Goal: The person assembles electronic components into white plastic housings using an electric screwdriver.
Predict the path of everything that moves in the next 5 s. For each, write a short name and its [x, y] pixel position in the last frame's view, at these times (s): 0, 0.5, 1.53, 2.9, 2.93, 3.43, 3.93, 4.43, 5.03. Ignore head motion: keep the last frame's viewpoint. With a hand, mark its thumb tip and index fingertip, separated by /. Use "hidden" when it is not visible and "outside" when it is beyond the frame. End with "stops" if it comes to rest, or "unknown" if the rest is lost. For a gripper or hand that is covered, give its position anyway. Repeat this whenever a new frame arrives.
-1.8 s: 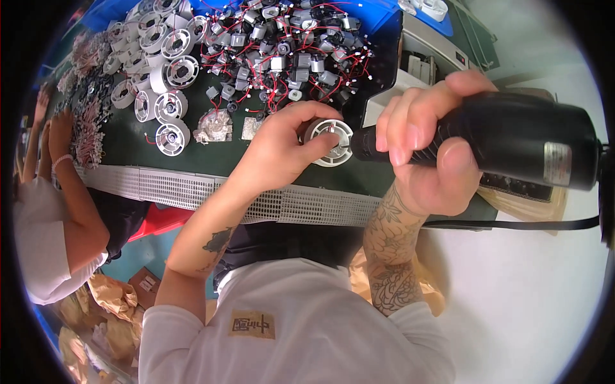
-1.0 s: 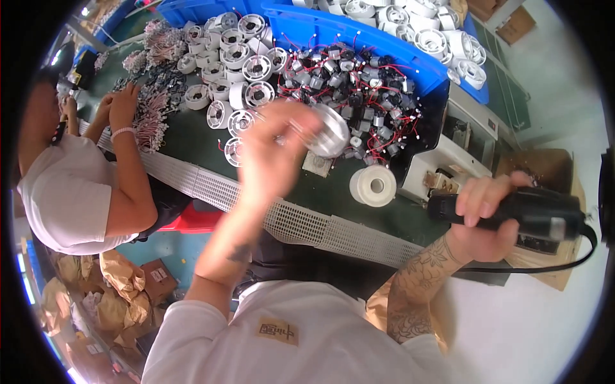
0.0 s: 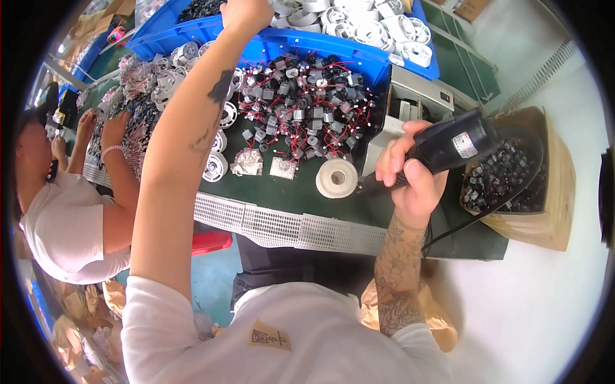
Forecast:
black electric screwdriver: [434, 152] [462, 162] [459, 154] [482, 181] [482, 181] [477, 176] [438, 158] [418, 161] [463, 179]
white round plastic housing: hidden [339, 175] [340, 177] [340, 177] [340, 177] [338, 177] [338, 177] [339, 178] [322, 167]
small motor with red wires: hidden hidden [308, 89] [340, 177] [340, 177] [339, 178] [340, 177] [340, 180] [321, 166]
left hand: [261, 2]/outside [325, 201]/[346, 189] [303, 80]/[305, 73] [334, 175]/[340, 167] [335, 175]/[342, 167] [339, 172]/[337, 159] [344, 173]/[343, 160] [345, 174]/[344, 161] [315, 163]/[315, 155]
right hand: [405, 165]/[407, 122] [447, 175]/[445, 124] [435, 162]/[436, 120] [463, 182]/[476, 138] [464, 183]/[477, 138] [451, 171]/[471, 132] [418, 177]/[417, 101] [377, 178]/[384, 115] [476, 198]/[470, 129]

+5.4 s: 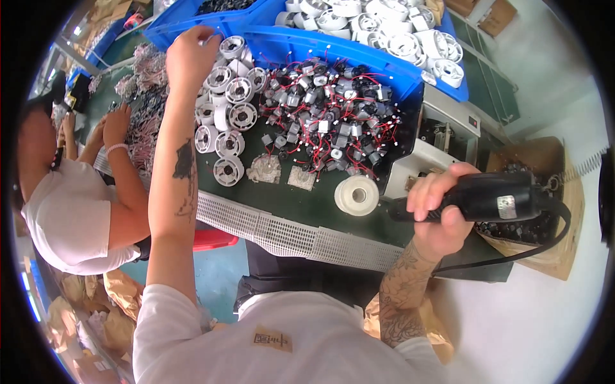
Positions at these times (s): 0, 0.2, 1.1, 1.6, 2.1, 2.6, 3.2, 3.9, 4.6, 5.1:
black electric screwdriver: [469, 200] [458, 189] [467, 194] [478, 200] [473, 191] [476, 193] [475, 192] stops
white round plastic housing: hidden hidden [342, 193] [362, 192] stops
small motor with red wires: hidden hidden hidden hidden hidden [344, 48] [284, 122] [322, 126] [314, 175] [337, 184]
left hand: [222, 34]/[215, 31] [299, 12]/[299, 1] [336, 209]/[350, 177] [372, 209]/[370, 176] [365, 88]/[352, 77] [367, 60]/[361, 45] [306, 127]/[293, 127] [337, 127]/[324, 125] [323, 161]/[324, 169] [320, 180]/[313, 179]
right hand: [457, 215]/[458, 157] [443, 202]/[442, 152] [437, 206]/[447, 156] [455, 211]/[463, 161] [445, 197]/[454, 154] [449, 197]/[459, 155] [443, 199]/[456, 155] [440, 199]/[454, 156] stops

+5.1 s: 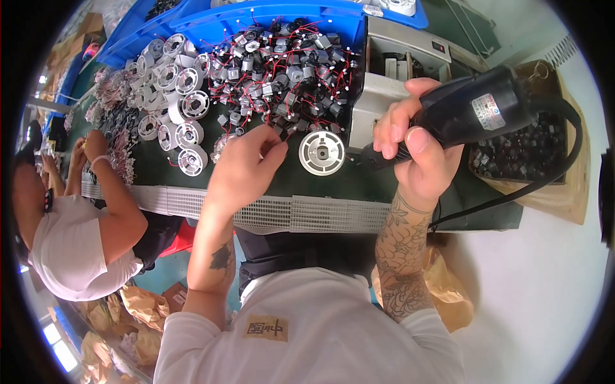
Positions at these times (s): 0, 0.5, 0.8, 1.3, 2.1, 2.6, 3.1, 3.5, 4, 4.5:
black electric screwdriver: [450, 115] [468, 130] [498, 145] [495, 141] [457, 125] [426, 115] [391, 122] [474, 145] [445, 120] [433, 112]
small motor with red wires: [296, 148] [325, 152] [323, 153] [321, 154] [324, 154] [326, 154] [325, 154] [324, 158] hidden hidden
left hand: [280, 148]/[274, 149] [331, 142]/[330, 135] [335, 151]/[336, 142] [314, 140]/[309, 133] [329, 135]/[319, 131] [328, 146]/[326, 131] [330, 147]/[326, 131] [332, 180]/[321, 134] [190, 4]/outside outside
right hand: [403, 135]/[410, 83] [429, 139]/[434, 87] [466, 146]/[473, 93] [454, 128]/[474, 88] [451, 155]/[413, 46] [408, 136]/[383, 47] [351, 146]/[347, 61] [509, 191]/[486, 74] [424, 157]/[406, 83] [408, 130]/[394, 76]

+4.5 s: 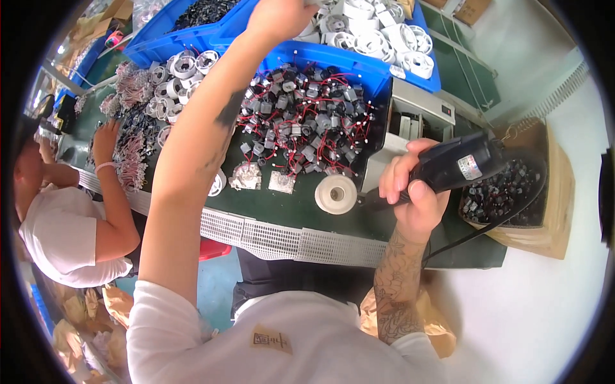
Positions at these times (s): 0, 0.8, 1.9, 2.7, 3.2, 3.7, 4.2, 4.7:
black electric screwdriver: [438, 173] [451, 173] [462, 176] [486, 199] [481, 197] [480, 193] [453, 158] [432, 149]
white round plastic housing: [309, 12] [340, 193] stops
left hand: [317, 6]/outside [342, 137]/[347, 119] [348, 178]/[354, 172] [353, 175]/[358, 169] [326, 191]/[328, 181] [328, 192]/[333, 183] [334, 211]/[332, 191] [341, 210]/[336, 193]
right hand: [419, 186]/[412, 139] [420, 188]/[423, 142] [436, 188]/[438, 140] [461, 193]/[477, 152] [449, 189]/[469, 156] [461, 212]/[455, 138] [407, 170]/[412, 110] [380, 159]/[389, 113]

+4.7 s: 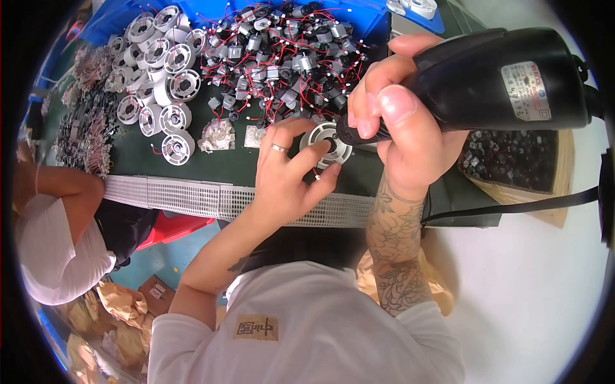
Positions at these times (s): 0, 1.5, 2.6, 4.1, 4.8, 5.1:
black electric screwdriver: [466, 88] [487, 133] [454, 114] [478, 115] [513, 153] [505, 147]
white round plastic housing: [328, 146] [268, 124] hidden hidden hidden hidden
small motor with red wires: [328, 146] [270, 128] hidden hidden hidden hidden
small motor with red wires: hidden hidden hidden [298, 7] [325, 144] [332, 149]
left hand: [331, 167]/[324, 146] [229, 111]/[275, 107] outside [299, 19]/outside [338, 152]/[337, 126] [336, 142]/[331, 133]
right hand: [395, 97]/[400, 39] [477, 154]/[463, 73] [420, 128]/[420, 75] [439, 125]/[441, 76] [482, 145]/[495, 100] [471, 135]/[486, 100]

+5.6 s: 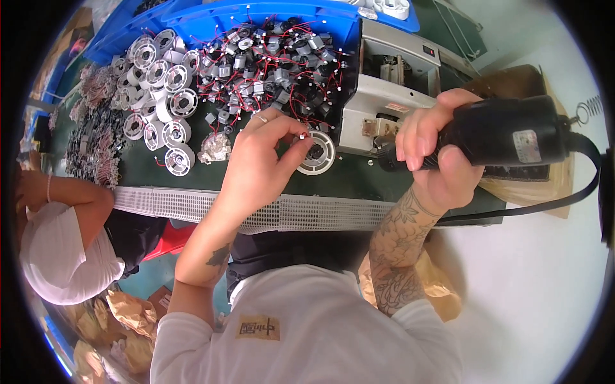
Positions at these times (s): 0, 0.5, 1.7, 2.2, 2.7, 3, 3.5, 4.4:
black electric screwdriver: [479, 134] [453, 113] [468, 144] [434, 115] [441, 117] [441, 118] [448, 116] [474, 126]
white round plastic housing: [313, 153] [312, 152] [291, 148] hidden hidden hidden hidden hidden
white round plastic housing: hidden hidden hidden outside outside [314, 153] stops
small motor with red wires: [314, 152] [313, 150] [289, 147] hidden hidden hidden hidden hidden
small motor with red wires: hidden hidden hidden hidden hidden hidden [283, 77] [313, 151]
left hand: [304, 142]/[301, 135] [310, 141]/[308, 127] [277, 137]/[276, 126] outside outside [309, 141]/[312, 123] [284, 95]/[299, 81] [299, 147]/[298, 142]
right hand: [447, 152]/[443, 88] [399, 141]/[404, 52] [486, 179]/[468, 78] [413, 145]/[395, 82] [412, 145]/[403, 84] [414, 143]/[401, 82] [427, 138]/[404, 78] [453, 140]/[448, 81]

